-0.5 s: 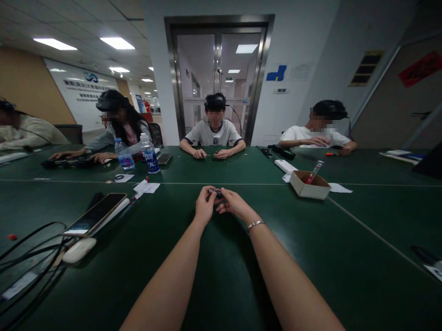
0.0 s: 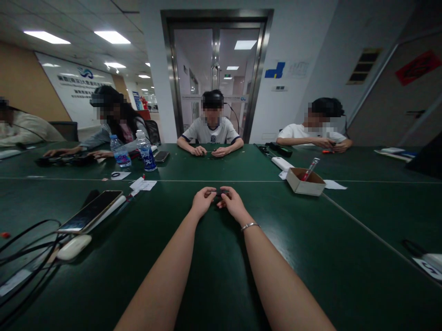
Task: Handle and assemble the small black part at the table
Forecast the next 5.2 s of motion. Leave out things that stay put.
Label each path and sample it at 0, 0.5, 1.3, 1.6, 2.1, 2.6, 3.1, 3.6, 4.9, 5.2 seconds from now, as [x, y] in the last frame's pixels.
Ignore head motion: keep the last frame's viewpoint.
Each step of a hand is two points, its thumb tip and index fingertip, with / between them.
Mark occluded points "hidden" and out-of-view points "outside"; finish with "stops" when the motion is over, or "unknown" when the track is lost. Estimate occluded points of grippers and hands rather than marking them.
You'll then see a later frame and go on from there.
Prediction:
left hand: [215, 192]/[216, 190] [213, 191]/[213, 198] [210, 188]/[212, 200] [209, 187]/[211, 200] [209, 188]/[211, 201] [209, 188]/[211, 201] [211, 187]/[212, 199] [215, 190]/[215, 186] stops

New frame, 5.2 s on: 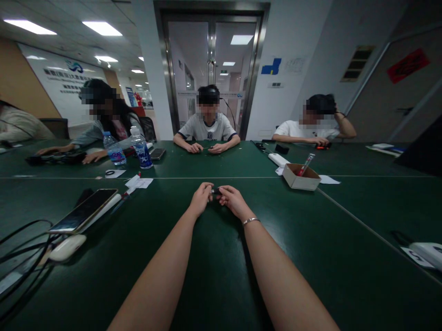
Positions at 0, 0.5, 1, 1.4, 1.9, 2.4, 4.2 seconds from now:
left hand: [211, 188]/[213, 185] [210, 191]/[213, 185] [212, 193]/[213, 185] [211, 189]/[214, 186] [211, 189]/[213, 185] [211, 190]/[214, 186] [213, 195]/[211, 195]
right hand: [218, 188]/[219, 189] [218, 188]/[219, 189] [219, 187]/[220, 190] [218, 189]/[219, 189] [219, 190]/[219, 188] [219, 190]/[219, 188] [214, 207]/[212, 200]

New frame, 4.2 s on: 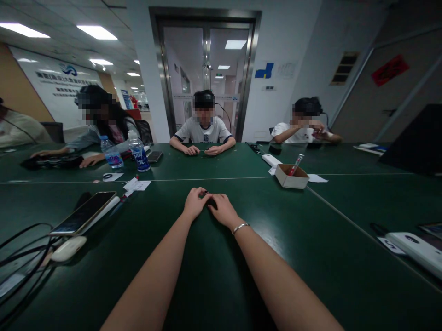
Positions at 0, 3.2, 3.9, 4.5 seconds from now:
small black part with metal tip: [209, 198] [215, 187] [215, 190] [212, 189]
right hand: [210, 206]/[208, 199] [211, 191]/[211, 189] [213, 196]/[210, 192] [212, 193]/[212, 188]

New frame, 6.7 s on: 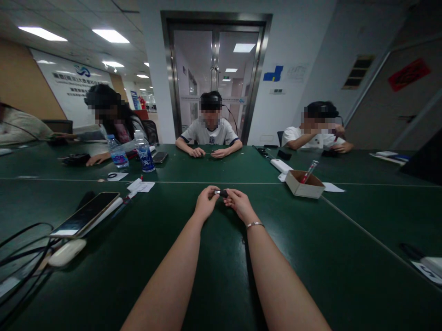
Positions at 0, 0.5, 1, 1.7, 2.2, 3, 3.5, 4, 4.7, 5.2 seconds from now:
left hand: [218, 195]/[220, 191] [216, 192]/[217, 195] [214, 189]/[215, 201] [218, 194]/[217, 195] [216, 192]/[217, 189] stops

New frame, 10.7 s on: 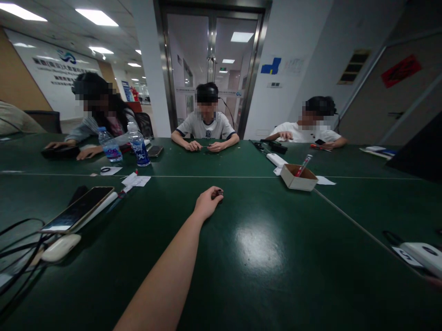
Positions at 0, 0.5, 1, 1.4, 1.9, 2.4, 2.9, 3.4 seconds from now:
left hand: [222, 197]/[223, 193] [216, 186]/[213, 183] [215, 188]/[214, 188] [215, 185]/[212, 188] [214, 183]/[210, 190] stops

